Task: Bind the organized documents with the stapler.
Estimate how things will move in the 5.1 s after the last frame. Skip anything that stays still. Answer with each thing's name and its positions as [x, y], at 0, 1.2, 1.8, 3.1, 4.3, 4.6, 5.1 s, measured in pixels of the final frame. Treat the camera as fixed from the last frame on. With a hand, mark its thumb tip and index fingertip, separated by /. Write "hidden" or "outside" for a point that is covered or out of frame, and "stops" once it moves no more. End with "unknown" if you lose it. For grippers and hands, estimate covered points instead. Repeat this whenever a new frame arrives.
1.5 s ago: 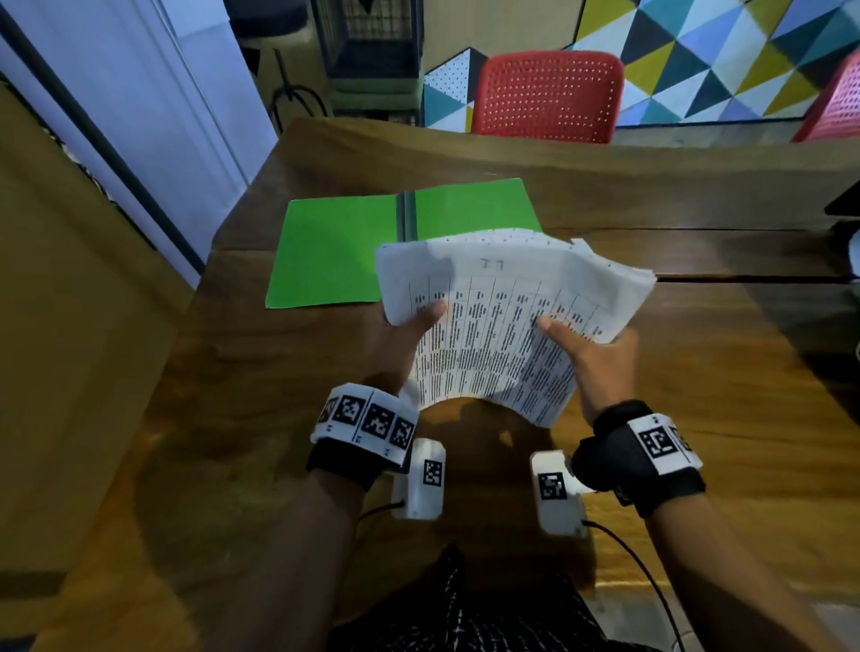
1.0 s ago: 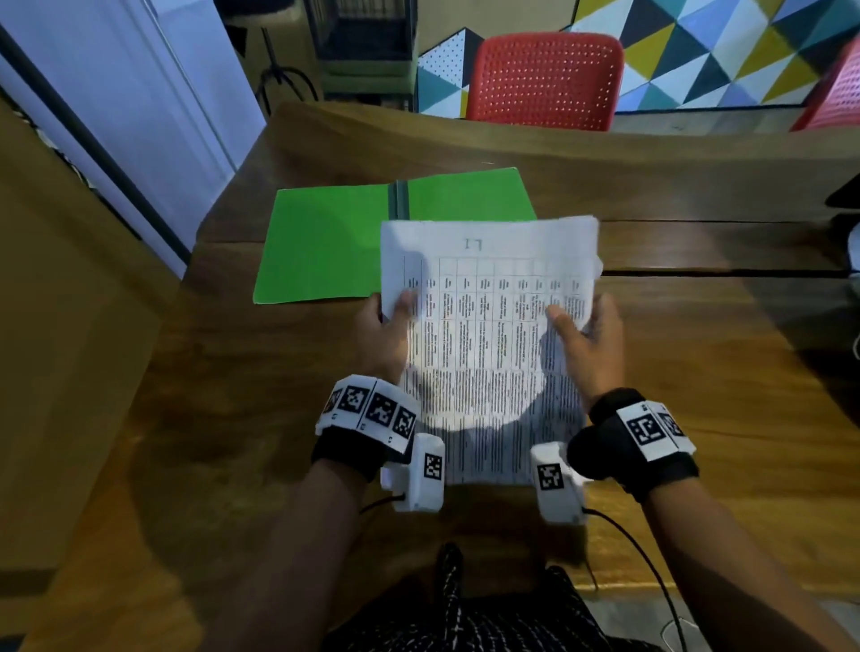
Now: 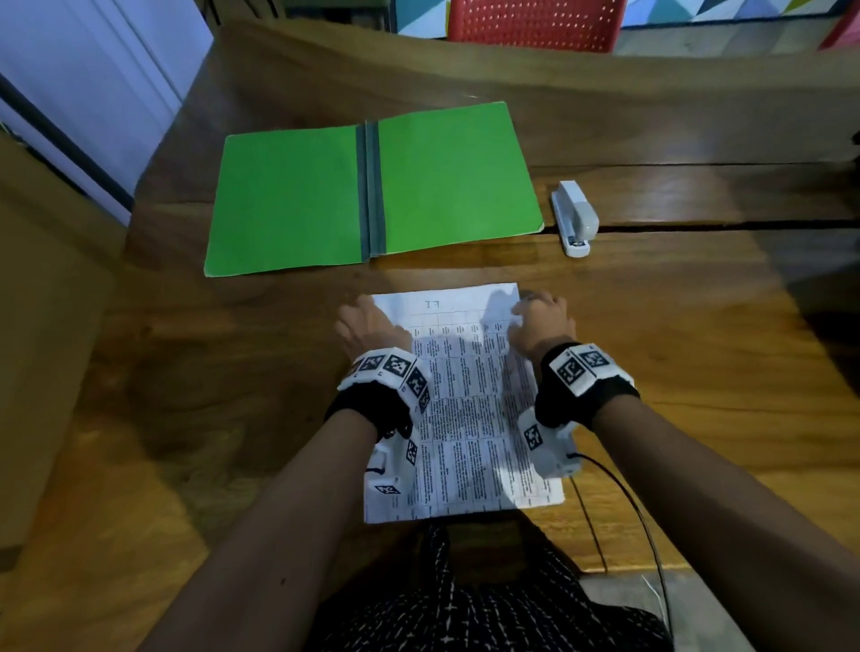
stack of printed papers: [454, 394] [462, 398] [459, 393] [461, 381] [470, 385] [477, 390] [470, 391]
white stapler: [574, 218] [591, 219] [494, 294] [429, 246] [405, 257] [399, 261] [403, 250]
left hand: [393, 330]/[373, 309] [473, 301]/[463, 271] [388, 324]/[371, 322] [401, 299]/[383, 302] [388, 317]/[383, 302] [389, 330]/[388, 313] [390, 321]/[389, 302]
right hand: [520, 325]/[516, 315] [580, 233]/[601, 223] [478, 300]/[492, 302] [413, 241]/[415, 242] [390, 245]/[389, 250] [377, 239]/[381, 254] [385, 228]/[390, 251]

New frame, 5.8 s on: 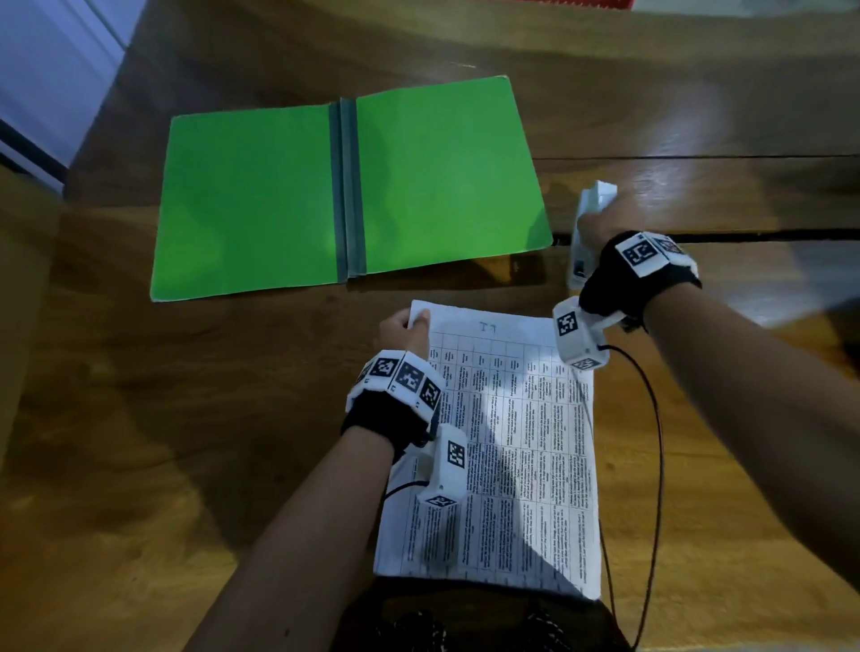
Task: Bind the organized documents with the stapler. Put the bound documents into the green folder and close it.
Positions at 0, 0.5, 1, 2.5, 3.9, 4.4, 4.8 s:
stack of printed papers: [492, 437] [513, 437] [513, 437] [533, 437] [444, 424] stops
green folder: [347, 187] [347, 187] [341, 187] [272, 425] [334, 459] stops
white stapler: [590, 226] [599, 245] stops
left hand: [424, 308]/[432, 325] [423, 321]/[428, 323] [367, 275]/[343, 258] [267, 453]/[253, 439] [358, 444]/[345, 408] [301, 464]/[245, 427] [175, 493]/[88, 528]
right hand: [587, 209]/[609, 207] [595, 215]/[620, 195] [504, 212]/[515, 200] [542, 449]/[567, 451] [502, 415]/[539, 381] [385, 502]/[385, 425] [363, 522]/[368, 443]

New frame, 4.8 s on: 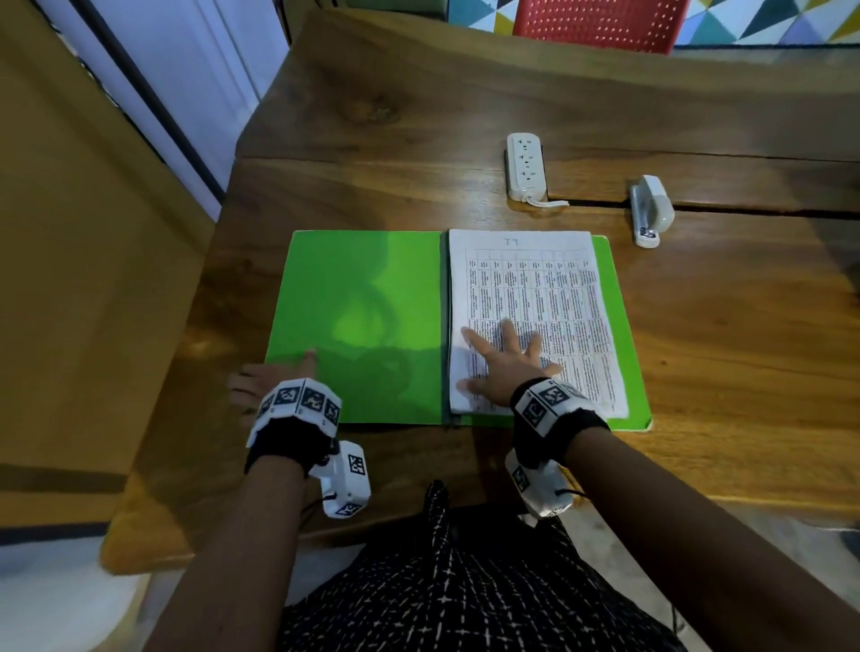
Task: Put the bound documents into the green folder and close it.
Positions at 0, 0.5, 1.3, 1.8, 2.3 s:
green folder: [445, 325] [443, 337] [542, 320] [544, 294] [549, 307]
left hand: [311, 351]/[242, 372] [376, 240]/[406, 255] [513, 361]/[462, 311] [524, 337]/[467, 288] [510, 359]/[462, 291]
right hand: [459, 383]/[464, 326] [506, 360]/[515, 321] [594, 362]/[617, 323] [579, 327]/[606, 286] [559, 345]/[596, 301]

